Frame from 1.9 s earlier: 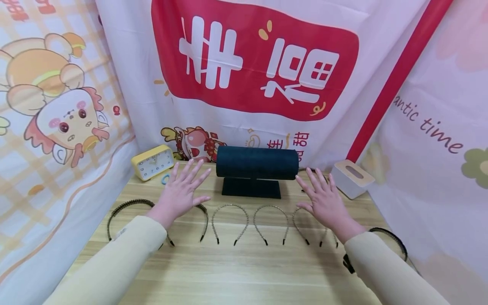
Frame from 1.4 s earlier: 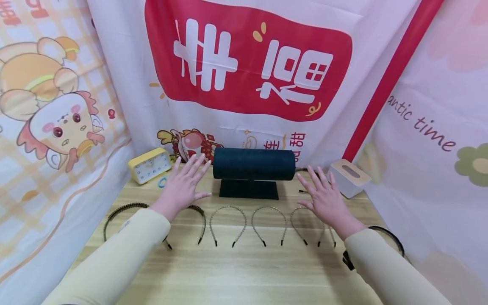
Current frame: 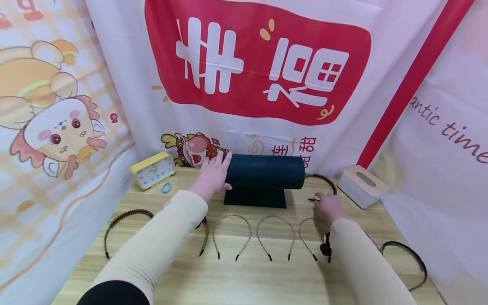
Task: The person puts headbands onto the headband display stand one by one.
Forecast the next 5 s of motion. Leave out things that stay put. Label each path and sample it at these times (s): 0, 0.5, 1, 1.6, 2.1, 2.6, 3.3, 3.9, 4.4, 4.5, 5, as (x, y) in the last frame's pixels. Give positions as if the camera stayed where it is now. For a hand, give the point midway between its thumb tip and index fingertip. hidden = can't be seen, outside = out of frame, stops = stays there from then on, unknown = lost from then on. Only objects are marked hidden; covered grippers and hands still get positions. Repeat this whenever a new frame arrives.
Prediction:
brown and gold headband: (332, 186) (331, 187) (328, 188) (318, 172) (322, 167) (322, 171) (327, 175) (324, 178) (326, 176) (327, 175) (319, 170)
right hand: (311, 196) (320, 205) (328, 202) (317, 177) (320, 169) (321, 170) (320, 169) (318, 168) (317, 163) (317, 161) (308, 152)

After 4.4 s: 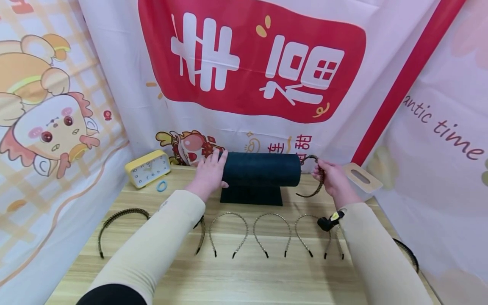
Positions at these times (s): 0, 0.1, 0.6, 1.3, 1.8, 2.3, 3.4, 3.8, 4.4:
brown and gold headband: (322, 174) (322, 173) (315, 168) (299, 171) (290, 170) (282, 171) (260, 169) (254, 170) (254, 171)
right hand: (312, 160) (312, 158) (304, 150) (282, 149) (279, 155) (275, 155) (253, 162) (246, 161) (258, 150)

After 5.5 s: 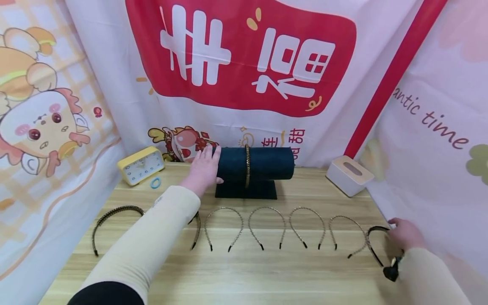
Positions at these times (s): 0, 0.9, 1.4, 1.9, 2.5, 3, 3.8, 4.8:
black sparkly headband: hidden (386, 232) (399, 211) (375, 175) (329, 159) (304, 162) (291, 161) (284, 163)

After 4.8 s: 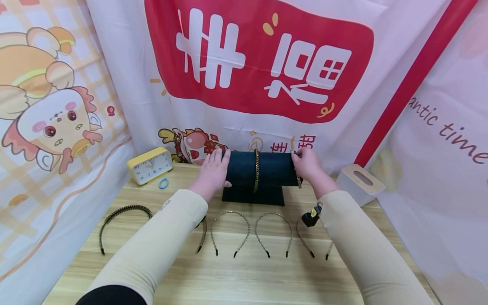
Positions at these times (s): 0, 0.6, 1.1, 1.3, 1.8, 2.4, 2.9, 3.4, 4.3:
black sparkly headband: (297, 170) (299, 167) (290, 169) (292, 170) (293, 170) (289, 169) (269, 169) stops
right hand: (289, 155) (292, 148) (283, 152) (287, 152) (282, 167) (280, 167) (261, 166) (257, 167) (330, 193)

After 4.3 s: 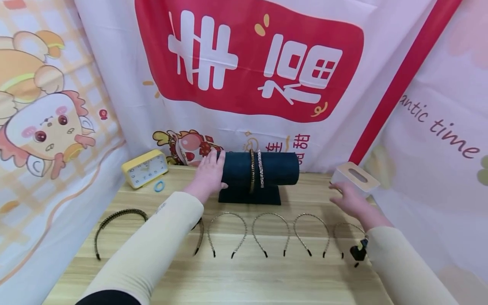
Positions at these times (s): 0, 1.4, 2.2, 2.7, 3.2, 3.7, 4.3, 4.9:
thin gold headband: (349, 224) (367, 203) (336, 182) (317, 166) (309, 169) (300, 168) (294, 170) (286, 169)
right hand: (325, 191) (369, 212) (332, 185) (310, 161) (301, 154) (291, 149) (283, 150) (280, 155)

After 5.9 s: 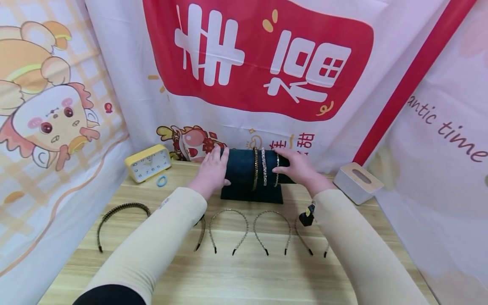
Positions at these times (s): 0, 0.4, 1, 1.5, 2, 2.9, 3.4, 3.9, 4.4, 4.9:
thin beaded metallic headband: (298, 231) (298, 231) (298, 231) (298, 231) (311, 213) (320, 204) (324, 181) (324, 172) (316, 163) (311, 166)
right hand: (270, 158) (266, 158) (267, 154) (303, 162) (309, 210) (320, 204) (321, 184) (322, 174) (312, 161) (304, 153)

